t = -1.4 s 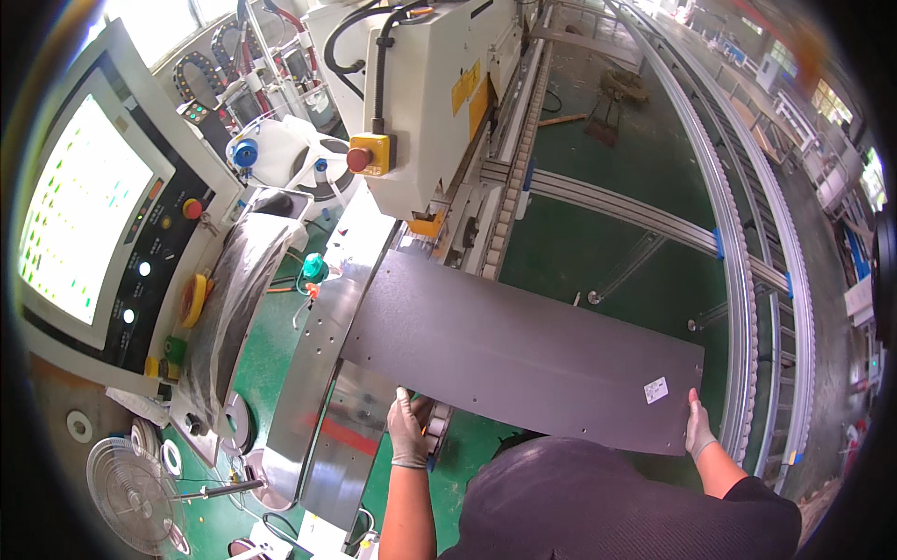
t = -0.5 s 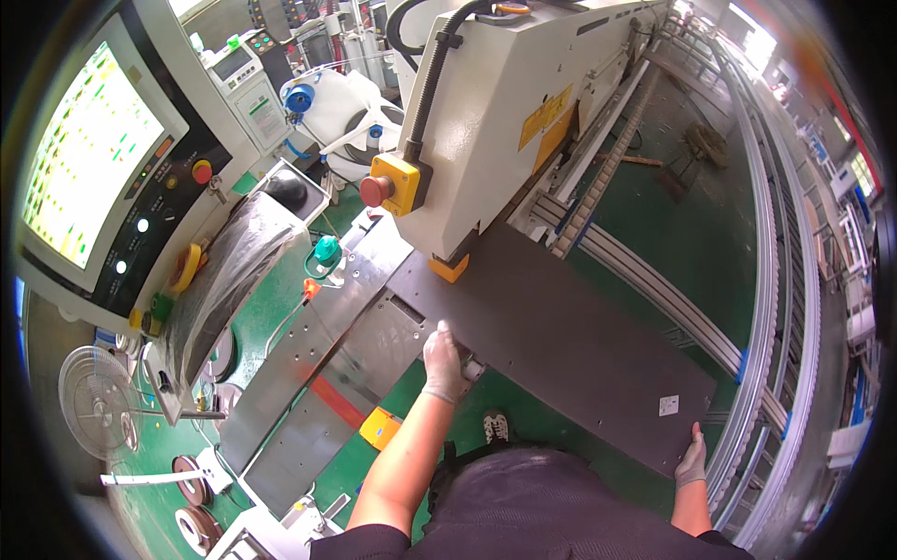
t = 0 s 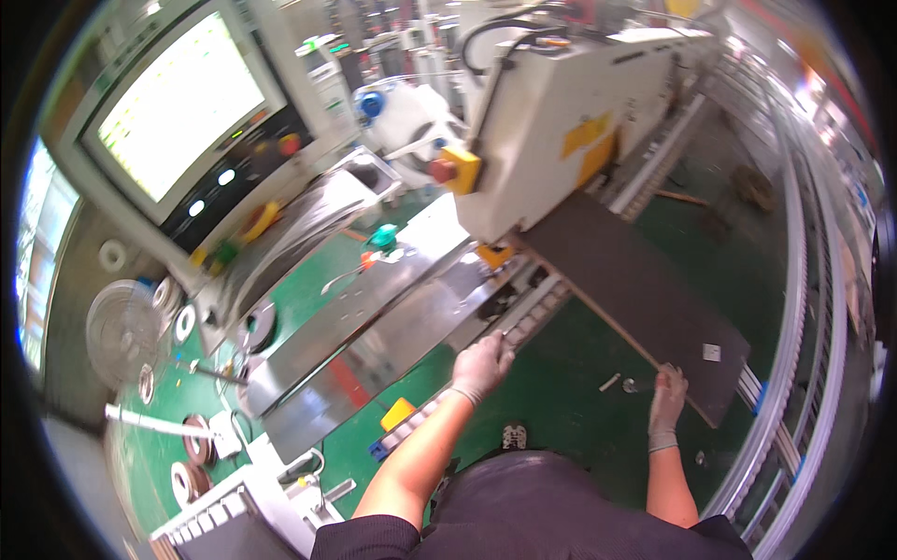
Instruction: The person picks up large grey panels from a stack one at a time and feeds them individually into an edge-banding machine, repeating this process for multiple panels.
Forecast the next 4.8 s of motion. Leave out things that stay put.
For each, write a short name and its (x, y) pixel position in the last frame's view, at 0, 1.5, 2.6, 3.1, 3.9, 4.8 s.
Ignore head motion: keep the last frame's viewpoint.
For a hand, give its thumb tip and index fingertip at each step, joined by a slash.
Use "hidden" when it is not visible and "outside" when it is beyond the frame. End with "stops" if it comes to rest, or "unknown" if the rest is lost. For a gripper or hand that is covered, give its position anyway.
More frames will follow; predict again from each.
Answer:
grey panel with white label: (241, 542) outside (359, 516) (505, 452) (494, 397) (615, 302)
left hand: (507, 353)/(496, 335) outside (348, 491)/(367, 479) (402, 468)/(412, 469) (399, 383)/(414, 395) (503, 295)/(518, 303)
right hand: (659, 379)/(660, 373) (366, 544)/(364, 535) (650, 471)/(635, 465) (635, 550)/(622, 544) (663, 524)/(646, 521) (715, 428)/(717, 428)

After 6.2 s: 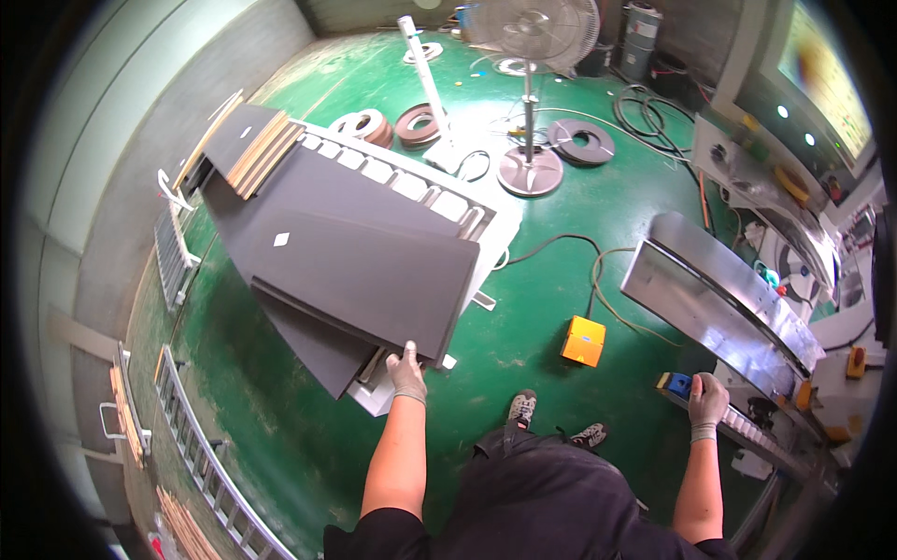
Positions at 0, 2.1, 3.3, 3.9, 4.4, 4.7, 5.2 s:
grey panel with white label: (364, 280) (519, 353) (678, 463) (744, 469) (746, 487) (752, 508) (771, 512)
left hand: (411, 342)/(405, 348) (411, 350)/(429, 343) (688, 359)/(681, 362) (730, 372)/(717, 387) (756, 396)/(743, 411) (768, 406)/(755, 418) (693, 396)/(691, 385)
right hand: (696, 376)/(699, 380) (697, 409)/(683, 409) outside outside outside outside (705, 499)/(703, 493)

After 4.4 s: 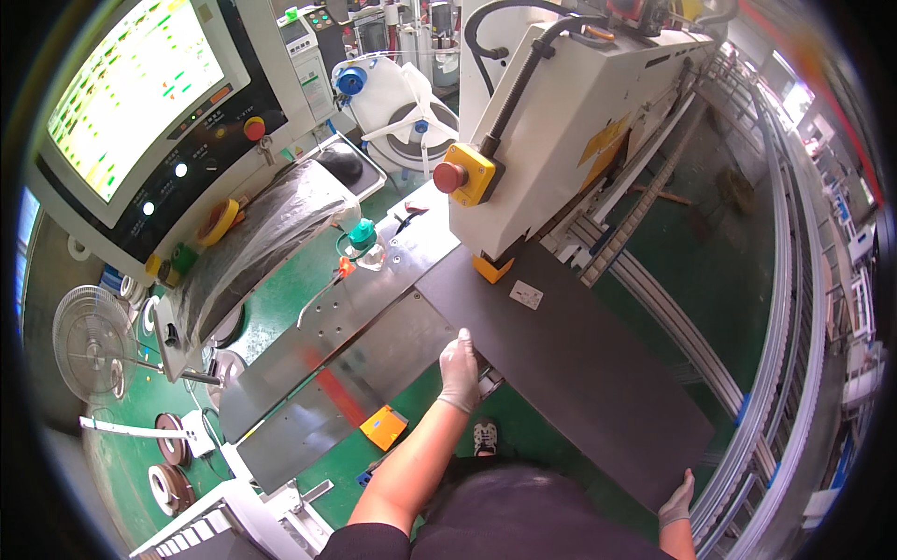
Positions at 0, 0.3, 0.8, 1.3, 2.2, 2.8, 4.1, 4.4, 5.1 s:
grey panel with white label: (582, 371) (628, 342) (655, 304) hidden hidden hidden hidden hidden hidden
grey panel with white label: outside outside outside outside outside outside (488, 488) (502, 445) (561, 394)
left hand: (466, 329)/(481, 345) (497, 299)/(508, 312) (414, 432)/(407, 421) outside outside outside (409, 482)/(413, 490) (359, 438)/(371, 447) (411, 370)/(427, 379)
right hand: (690, 468)/(679, 462) (698, 443)/(697, 441) (574, 404)/(568, 401) (382, 425)/(388, 417) (376, 425)/(383, 414) (314, 539)/(317, 537) (622, 532)/(607, 528) (619, 525)/(598, 522) (659, 479)/(644, 473)

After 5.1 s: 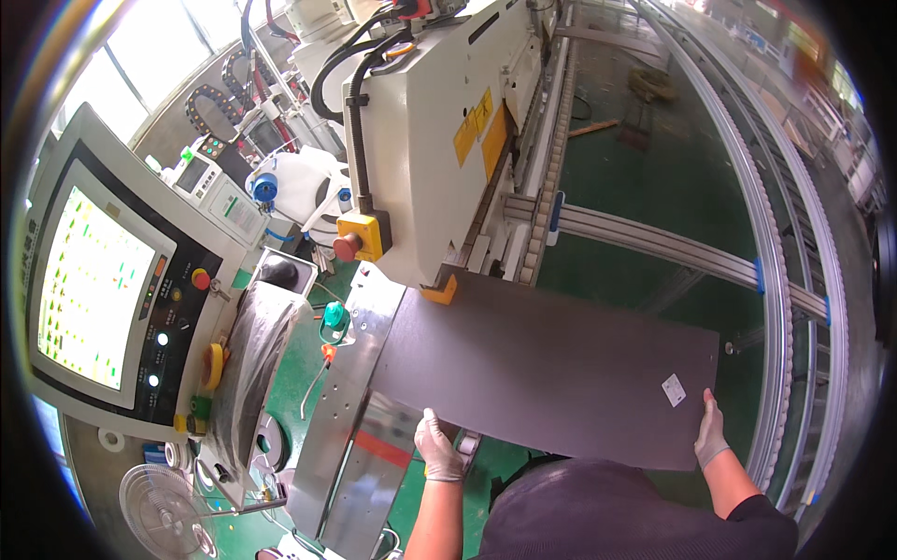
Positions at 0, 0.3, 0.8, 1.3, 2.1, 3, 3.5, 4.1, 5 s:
grey panel with white label: (547, 371) (572, 324) (626, 253) (627, 227) (627, 227) hidden hidden hidden hidden
grey panel with white label: hidden hidden hidden hidden outside outside outside (443, 547) (527, 425)
left hand: (425, 411)/(444, 411) (445, 362)/(461, 363) (475, 391)/(469, 384) (431, 546)/(429, 543) outside outside outside outside/(443, 559) (413, 482)/(420, 481)
right hand: (709, 389)/(694, 390) (711, 351)/(701, 354) (652, 317)/(651, 310) (463, 479)/(451, 471) (454, 458)/(447, 438) outside (433, 529)/(435, 530) (653, 392)/(640, 394) (691, 455)/(672, 457)

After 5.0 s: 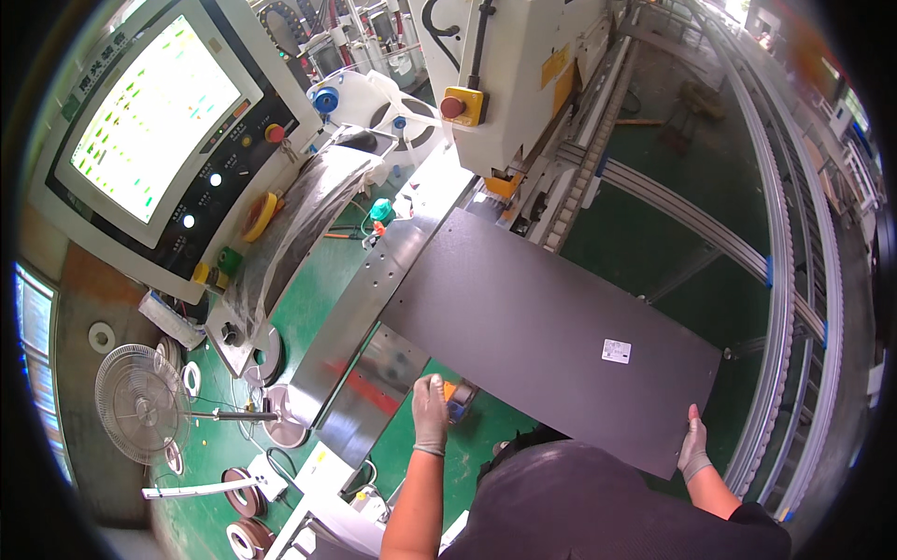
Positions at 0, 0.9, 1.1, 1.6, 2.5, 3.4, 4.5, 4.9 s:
grey panel with white label: (554, 336) (591, 255) (612, 240) (634, 189) hidden hidden hidden hidden
grey panel with white label: outside outside outside outside outside outside (495, 415) (557, 375)
left hand: (434, 376)/(437, 381) (476, 276)/(494, 286) (492, 248)/(512, 253) (505, 330)/(491, 323) (412, 552)/(419, 540) outside/(445, 541) (462, 477)/(463, 462) (488, 427)/(494, 431)
right hand: (696, 404)/(676, 408) (725, 332)/(712, 331) (738, 313)/(724, 305) (620, 262)/(622, 248) (455, 376)/(460, 365) (421, 510)/(419, 507) (685, 364)/(671, 367) (696, 422)/(684, 424)

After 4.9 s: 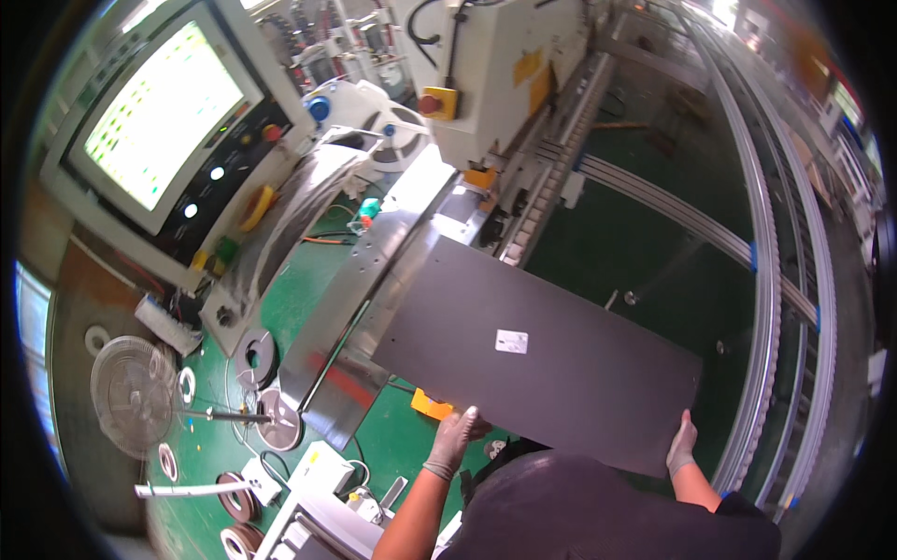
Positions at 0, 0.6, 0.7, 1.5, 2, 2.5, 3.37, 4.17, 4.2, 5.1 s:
grey panel with white label: (540, 353) (538, 286) (539, 275) (593, 193) (602, 165) hidden hidden hidden hidden hidden
left hand: (473, 408)/(480, 414) (423, 337)/(442, 343) (429, 323)/(447, 331) (487, 229)/(500, 238) (471, 348)/(462, 345) outside/(500, 556) (583, 522)/(584, 511) outside outside outside
right hand: (688, 410)/(676, 414) (697, 374)/(681, 382) (701, 369)/(687, 378) (718, 279)/(713, 282) (509, 284)/(499, 274) (430, 481)/(430, 480) outside outside outside outside

